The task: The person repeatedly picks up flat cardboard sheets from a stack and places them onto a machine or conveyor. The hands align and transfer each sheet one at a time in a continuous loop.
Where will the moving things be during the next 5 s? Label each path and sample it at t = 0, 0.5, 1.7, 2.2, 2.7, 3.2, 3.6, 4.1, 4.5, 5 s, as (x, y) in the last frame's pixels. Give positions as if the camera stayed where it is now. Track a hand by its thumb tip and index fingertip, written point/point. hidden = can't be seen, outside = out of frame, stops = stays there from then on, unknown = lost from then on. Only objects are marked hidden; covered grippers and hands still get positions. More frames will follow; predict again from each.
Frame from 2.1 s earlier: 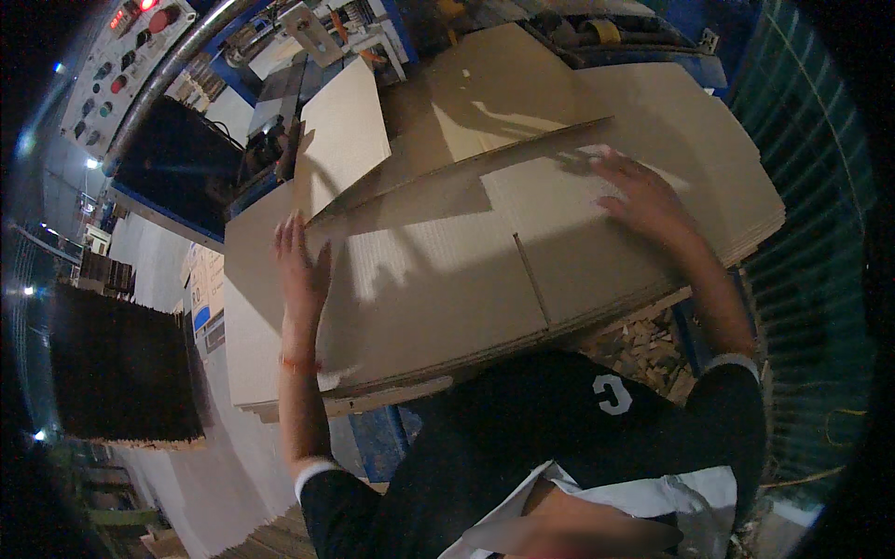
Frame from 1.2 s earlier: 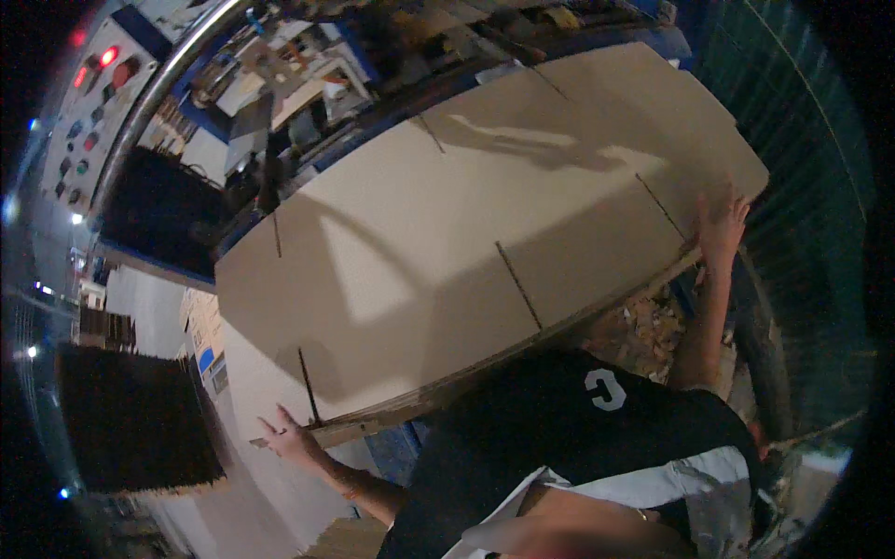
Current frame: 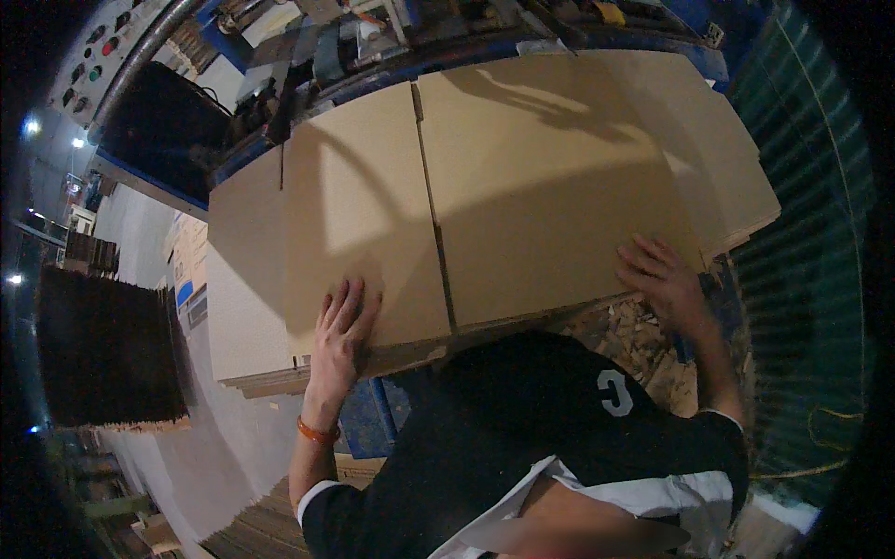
slotted cardboard sheet: (468, 203) (469, 188) (441, 131) (410, 99) (419, 95) (393, 48) hidden hidden hidden hidden
slotted cardboard sheet: hidden hidden (438, 208) (438, 208) (438, 208) (438, 208) (411, 230) (399, 213) (461, 212) (475, 208)
left hand: (362, 327)/(377, 290) (327, 262)/(292, 220) (360, 251)/(323, 189) (353, 174)/(329, 135) (344, 188)/(326, 160) (349, 150)/(317, 118) (254, 333)/(231, 364) (176, 361)/(169, 361) (221, 365)/(216, 358) (367, 338)/(386, 302)
right hand: (638, 286)/(621, 271) (651, 130)/(648, 142) (586, 220)/(565, 168) (579, 112)/(567, 83) (585, 131)/(564, 102) (599, 126)/(588, 99) (703, 177)/(706, 160) (771, 201)/(770, 195) (766, 224)/(771, 215) (626, 302)/(605, 285)

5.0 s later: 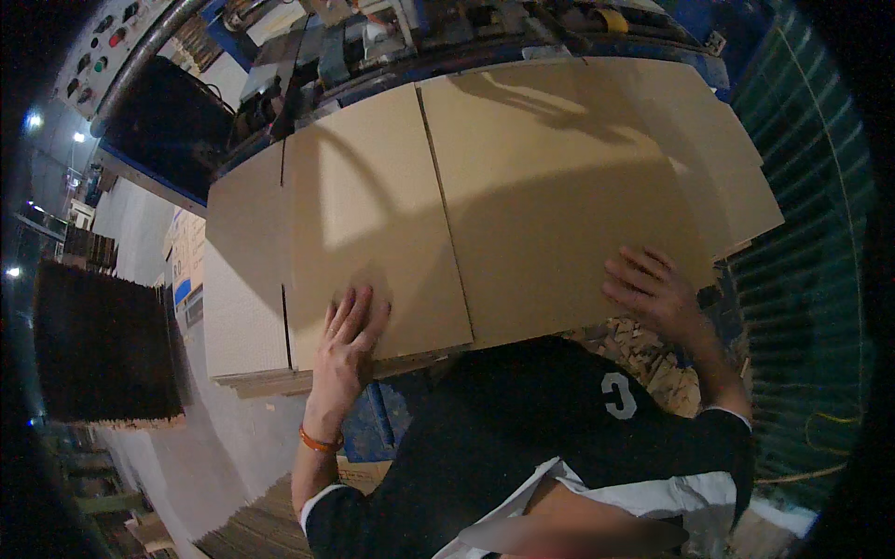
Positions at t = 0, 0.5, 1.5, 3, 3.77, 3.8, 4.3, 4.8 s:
slotted cardboard sheet: (482, 210) (462, 164) hidden hidden hidden hidden hidden hidden
slotted cardboard sheet: hidden (474, 295) (489, 180) (468, 197) (463, 181) (462, 179) (464, 167) (437, 92)
left hand: (370, 339)/(390, 303) (335, 272)/(344, 234) (228, 347)/(210, 350) (355, 328)/(374, 294) (310, 226)/(282, 204) (310, 226)/(278, 204) (376, 298)/(338, 230) (361, 153)/(327, 117)
right hand: (627, 306)/(607, 288) (591, 243)/(572, 184) (715, 219)/(740, 206) (605, 283)/(587, 258) (622, 116)/(629, 115) (622, 114)/(629, 112) (610, 257)/(599, 186) (561, 128)/(553, 93)

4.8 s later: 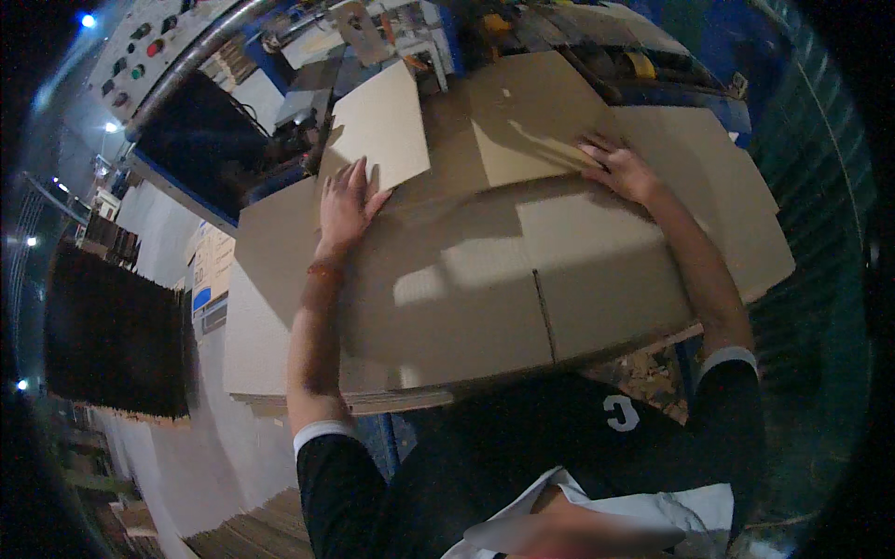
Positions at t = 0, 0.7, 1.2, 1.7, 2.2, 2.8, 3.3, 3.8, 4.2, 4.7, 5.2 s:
slotted cardboard sheet: (482, 266) (469, 251) (467, 243) (489, 267) (497, 268) (471, 186) (456, 107) hidden hidden hidden hidden
slotted cardboard sheet: hidden hidden hidden hidden hidden (483, 305) (483, 305) (480, 250) (481, 258) (484, 280) (499, 267)
left hand: (392, 195)/(361, 156) (264, 366)/(243, 385) (167, 387)/(159, 368) (243, 380)/(229, 365) (383, 375)/(395, 346) (351, 264)/(350, 223) (359, 212)/(329, 171) (276, 362)/(245, 381) (194, 348)/(186, 340) (202, 357)/(200, 345) (387, 387)/(412, 354)
right hand: (587, 181)/(581, 144) (737, 267)/(755, 253) (762, 249)/(786, 248) (769, 305)/(785, 293) (617, 363)/(601, 342) (570, 264)/(565, 211) (603, 203)/(598, 166) (732, 273)/(750, 260) (751, 223)/(774, 217) (795, 274)/(807, 252) (634, 368)/(618, 358)

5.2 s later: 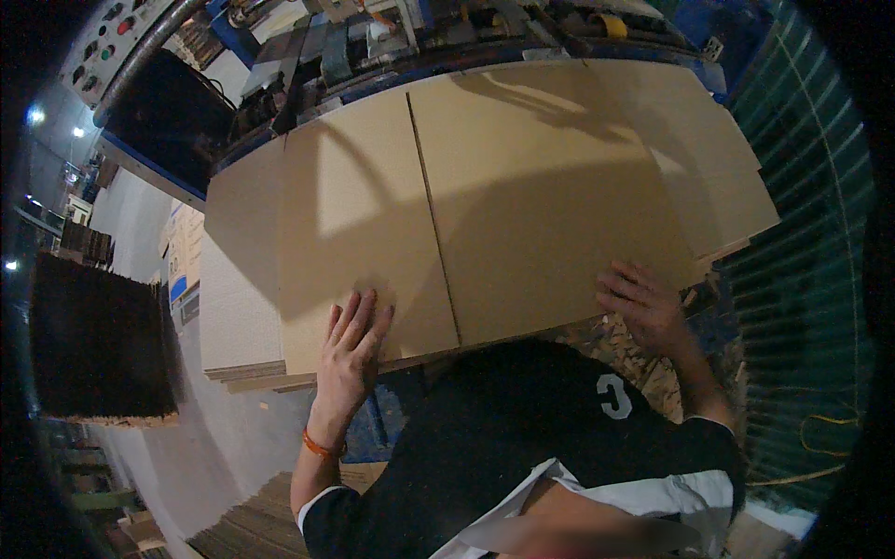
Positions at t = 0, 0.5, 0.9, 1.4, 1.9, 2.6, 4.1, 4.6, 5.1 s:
slotted cardboard sheet: (475, 210) (464, 186) (455, 181) (459, 181) (446, 150) (440, 88) hidden hidden hidden
slotted cardboard sheet: hidden hidden hidden hidden (471, 265) (471, 265) (482, 216) (485, 206) (446, 125)
left hand: (368, 344)/(391, 305) (353, 309)/(368, 267) (286, 286)/(293, 227) (294, 280)/(303, 232) (270, 243)/(286, 195) (339, 142)/(347, 107) (237, 355)/(230, 346) (367, 322)/(379, 286) (332, 227)/(333, 185)
right hand: (622, 309)/(605, 298) (617, 272)/(592, 249) (629, 251)/(613, 209) (646, 244)/(619, 220) (641, 186)/(607, 158) (567, 120)/(540, 100) (719, 266)/(740, 241) (623, 291)/(608, 264) (580, 202)/(564, 152)

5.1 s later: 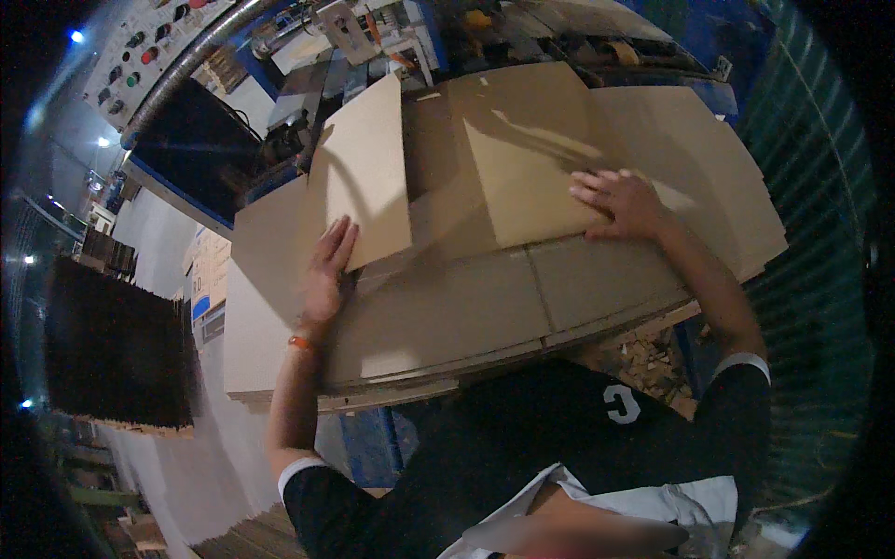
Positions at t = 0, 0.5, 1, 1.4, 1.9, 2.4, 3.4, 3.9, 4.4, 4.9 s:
slotted cardboard sheet: (461, 168) (464, 95) hidden hidden hidden hidden hidden hidden hidden hidden
slotted cardboard sheet: (475, 286) (475, 286) (508, 216) (464, 242) (471, 246) (486, 254) (451, 102) hidden hidden hidden
slotted cardboard sheet: hidden hidden hidden hidden hidden hidden (476, 241) (494, 224) (472, 215) (498, 262)
left hand: (354, 264)/(355, 224) (323, 238)/(288, 213) (248, 349)/(230, 355) (193, 369)/(176, 358) (225, 358)/(230, 350) (375, 368)/(389, 339) (337, 199)/(312, 168) (246, 352)/(221, 364) (208, 359)/(197, 355) (349, 377)/(343, 350)
right hand: (593, 240)/(577, 190) (637, 187)/(645, 147) (749, 228)/(759, 222) (754, 223)/(775, 219) (787, 214)/(797, 194) (620, 344)/(600, 333) (572, 185)/(573, 148) (718, 248)/(745, 245) (755, 209)/(764, 202) (650, 345)/(637, 335)

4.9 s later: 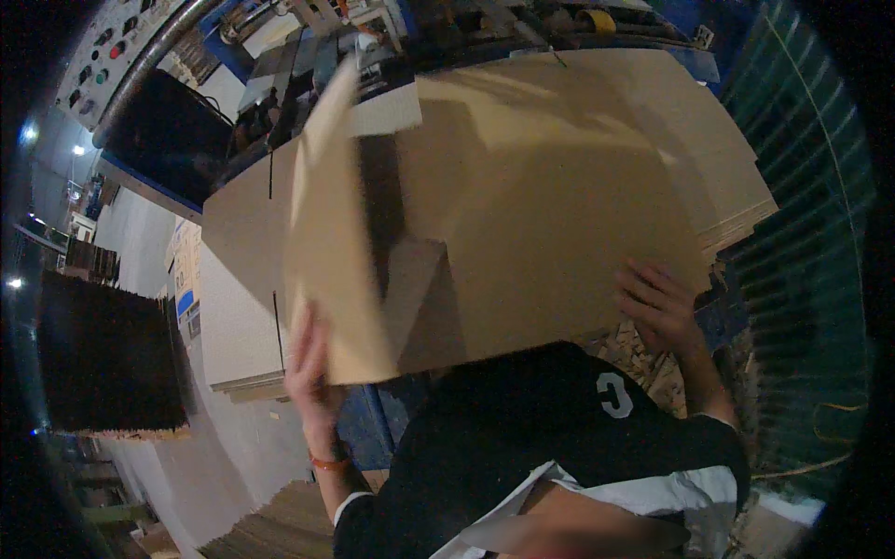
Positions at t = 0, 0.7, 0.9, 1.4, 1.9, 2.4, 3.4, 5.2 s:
slotted cardboard sheet: (475, 224) (433, 138) (429, 110) (442, 98) (453, 26) hidden hidden hidden
slotted cardboard sheet: hidden (451, 221) (451, 221) (451, 221) (451, 221) (464, 180) (464, 202) hidden
left hand: (330, 355)/(321, 326) (349, 246)/(353, 204) (342, 190)/(329, 150) (242, 293)/(207, 284) (241, 341)/(219, 359) (159, 340)/(157, 335) (353, 334)/(365, 294) (154, 329)/(149, 324)
right hand: (639, 306)/(625, 296) (588, 201)/(567, 156) (548, 153)/(533, 115) (594, 162)/(599, 114) (592, 167)/(598, 130) (712, 188)/(741, 192) (605, 290)/(586, 261) (744, 184)/(748, 181)

